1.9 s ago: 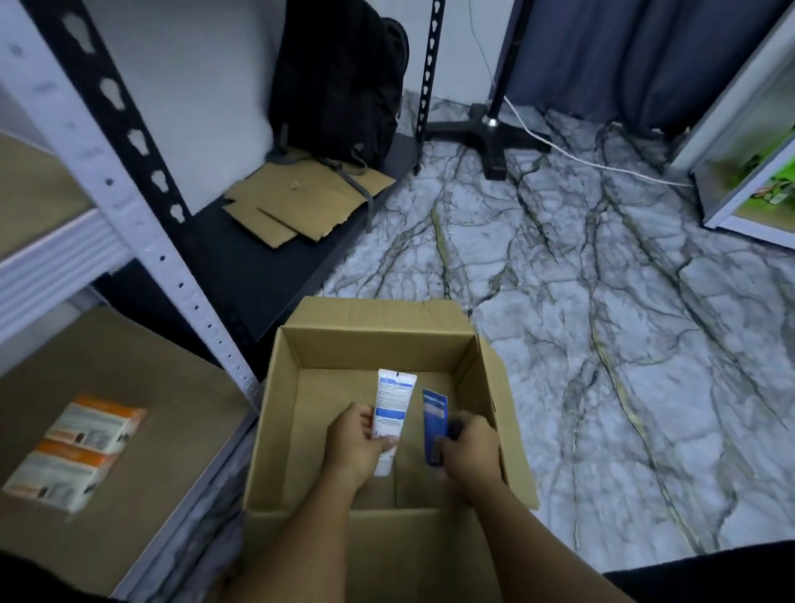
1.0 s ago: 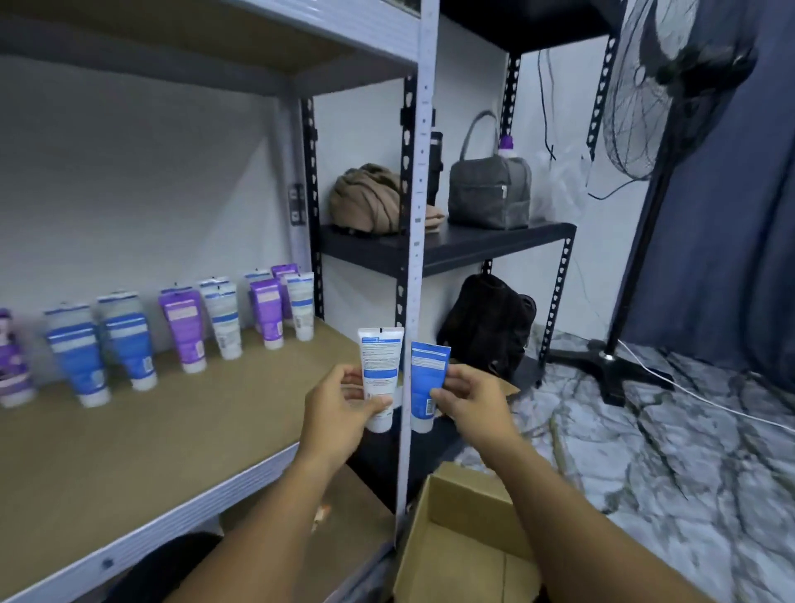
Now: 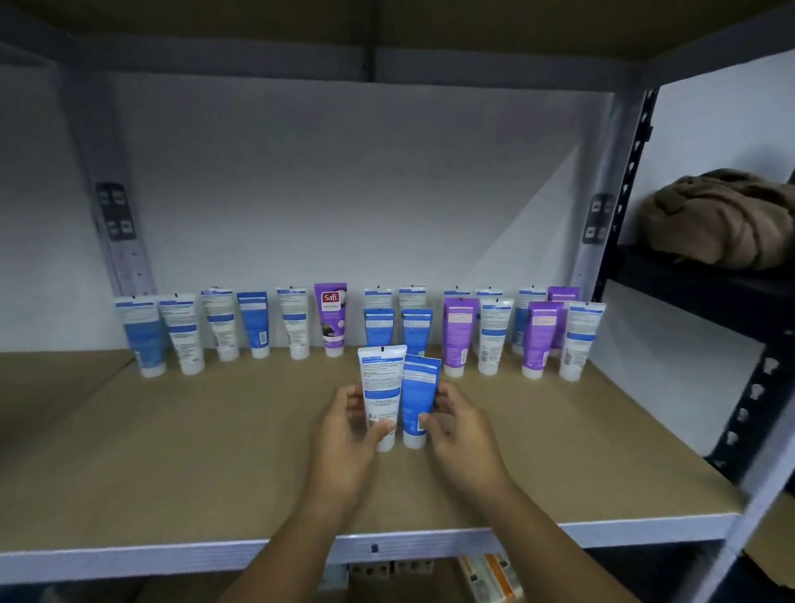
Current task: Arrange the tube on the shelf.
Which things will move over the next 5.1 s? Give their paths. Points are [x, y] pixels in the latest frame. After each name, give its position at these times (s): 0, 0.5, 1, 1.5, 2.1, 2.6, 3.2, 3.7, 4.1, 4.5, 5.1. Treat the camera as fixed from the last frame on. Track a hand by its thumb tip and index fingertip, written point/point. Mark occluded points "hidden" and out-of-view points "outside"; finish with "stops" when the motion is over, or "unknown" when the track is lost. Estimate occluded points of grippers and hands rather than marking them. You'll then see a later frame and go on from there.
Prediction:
white Safi Vitamin C tube: [381, 394] [297, 352] [284, 336] stops
blue Safi Naturals tube: [419, 399] [333, 359] [320, 343] stops
left hand: [392, 425]/[377, 395] [308, 375]/[295, 351] [295, 359]/[277, 335] [301, 363]/[279, 340] [303, 362]/[281, 340] [301, 358]/[280, 342] [295, 365]/[279, 339] [292, 371]/[276, 346] [296, 389]/[294, 377] [376, 374]/[364, 364] [384, 365]/[377, 352]
right hand: [426, 417]/[420, 387] [338, 369]/[334, 347] [322, 355]/[324, 331] [307, 368]/[323, 341] [309, 369]/[324, 338] [307, 364]/[327, 336] [314, 364]/[328, 342] [317, 369]/[325, 341] [359, 387]/[357, 373] [409, 367]/[418, 359] [406, 370]/[413, 352]

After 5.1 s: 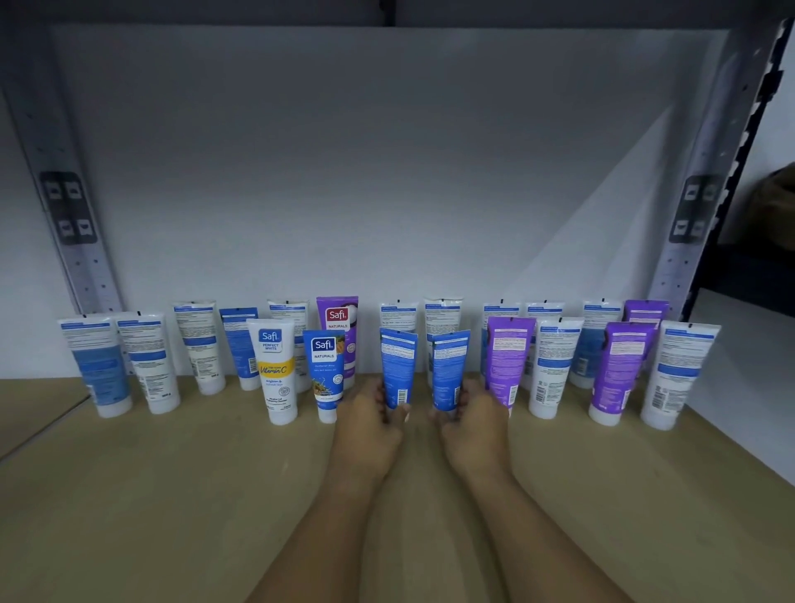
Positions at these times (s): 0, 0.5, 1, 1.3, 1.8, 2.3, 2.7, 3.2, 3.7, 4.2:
left hand: [407, 405]/[397, 387] [410, 402]/[398, 386] [412, 401]/[400, 388] [395, 403]/[397, 388] [400, 406]/[395, 389] [389, 407]/[387, 390] [433, 446]/[439, 428] [522, 401]/[505, 378] [511, 398]/[493, 383] [513, 396]/[488, 366]
right hand: [436, 411]/[445, 387] [431, 405]/[445, 384] [427, 402]/[442, 380] [439, 405]/[441, 383] [433, 409]/[442, 389] [431, 412]/[441, 379] [511, 449]/[502, 421] [539, 410]/[556, 378] [540, 408]/[549, 378] [533, 398]/[547, 373]

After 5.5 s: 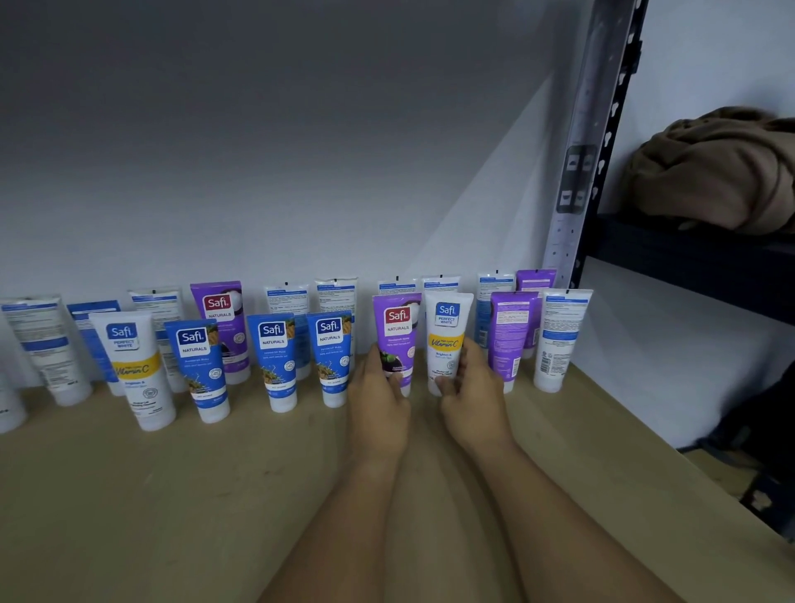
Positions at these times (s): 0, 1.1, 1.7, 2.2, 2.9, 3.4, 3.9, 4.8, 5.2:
left hand: [398, 377]/[390, 348] [493, 407]/[488, 373] [524, 364]/[494, 344] [525, 365]/[498, 346] [512, 368]/[507, 352] [516, 370]/[511, 354] [516, 371]/[510, 353] [340, 459]/[355, 439] outside
right hand: [438, 379]/[447, 342] [554, 398]/[566, 370] [526, 368]/[557, 346] [533, 366]/[567, 339] [541, 362]/[558, 338] [542, 368]/[563, 334] [537, 370]/[566, 334] [439, 464]/[437, 430] [115, 511]/[121, 468]

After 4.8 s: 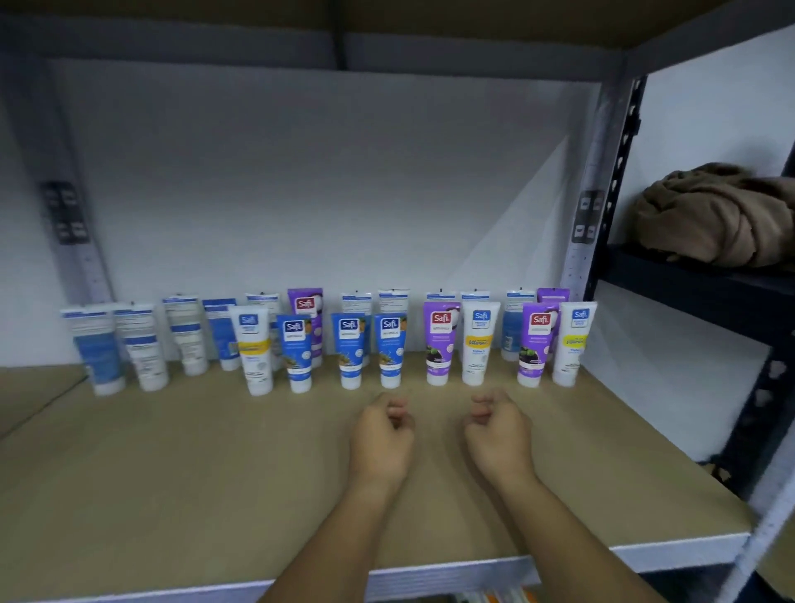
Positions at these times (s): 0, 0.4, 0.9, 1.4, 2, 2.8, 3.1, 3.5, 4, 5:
white Safi Vitamin C tube: [143, 346] [143, 346] [143, 346] [140, 342] [134, 342] [126, 344] [125, 343] [121, 344] [119, 344] [113, 339]
left hand: [400, 418]/[410, 405] [175, 425]/[168, 408] [98, 387]/[54, 367] [117, 374]/[91, 359] [114, 371]/[89, 350] [112, 369]/[97, 344] [108, 369]/[98, 348] [112, 368]/[103, 352] [108, 384]/[78, 348] [162, 377]/[168, 363]
right hand: [471, 428]/[470, 405] [249, 440]/[250, 412] [139, 389]/[163, 359] [130, 375]/[161, 353] [127, 382]/[157, 348] [124, 379]/[153, 347] [133, 378]/[150, 350] [123, 378]/[151, 351] [131, 377]/[151, 345] [195, 370]/[225, 345]

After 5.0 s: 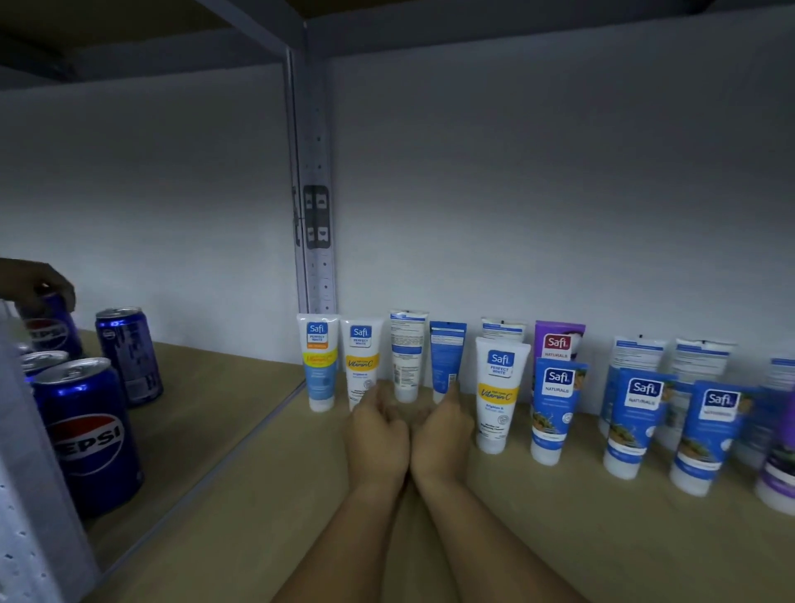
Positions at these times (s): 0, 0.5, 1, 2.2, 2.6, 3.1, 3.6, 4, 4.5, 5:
white Safi Vitamin C tube: [407, 354] [408, 350] [409, 360] [394, 380] [396, 381] [392, 381] [396, 382] [397, 381] [418, 399] [418, 399]
blue Safi Naturals tube: [446, 357] [447, 355] [442, 366] [442, 386] [441, 391] [441, 385] [440, 388] stops
left hand: [390, 408]/[396, 391] [418, 382]/[408, 356] [413, 396]/[407, 379] [413, 417]/[391, 390] [402, 417]/[397, 391] [393, 413]/[388, 383] [390, 416]/[386, 386] [396, 419]/[386, 390] [392, 421]/[385, 396] [505, 285]/[514, 265]
right hand: [418, 402]/[448, 377] [430, 377]/[461, 354] [418, 393]/[449, 374] [418, 415]/[443, 402] [432, 421]/[446, 409] [424, 417]/[446, 402] [434, 424]/[446, 400] [430, 422]/[448, 400] [443, 446]/[447, 419] [574, 296]/[565, 271]

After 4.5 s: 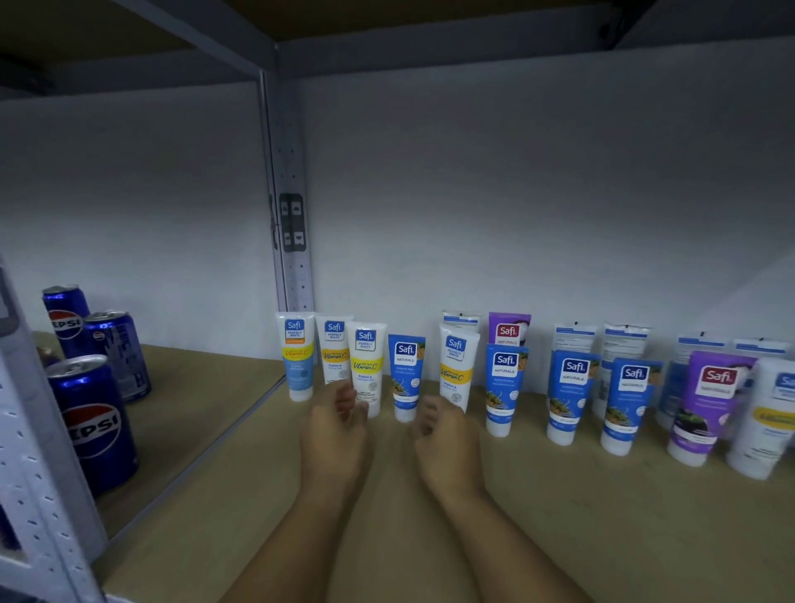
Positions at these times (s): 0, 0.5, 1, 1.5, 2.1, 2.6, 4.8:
white Safi tube: [625, 342] [625, 342] [625, 342] [625, 342] [625, 342] [625, 342] [682, 336]
left hand: [363, 403]/[357, 381] [458, 281]/[466, 264] [446, 309]/[459, 310] [451, 309]/[465, 308] [470, 319]/[459, 310] [461, 313]/[467, 310] [577, 324]/[574, 311]
right hand: [409, 424]/[412, 401] [517, 290]/[511, 268] [510, 311]/[504, 307] [509, 311]/[503, 307] [511, 314]/[502, 306] [512, 312]/[503, 307] [627, 329]/[620, 309]

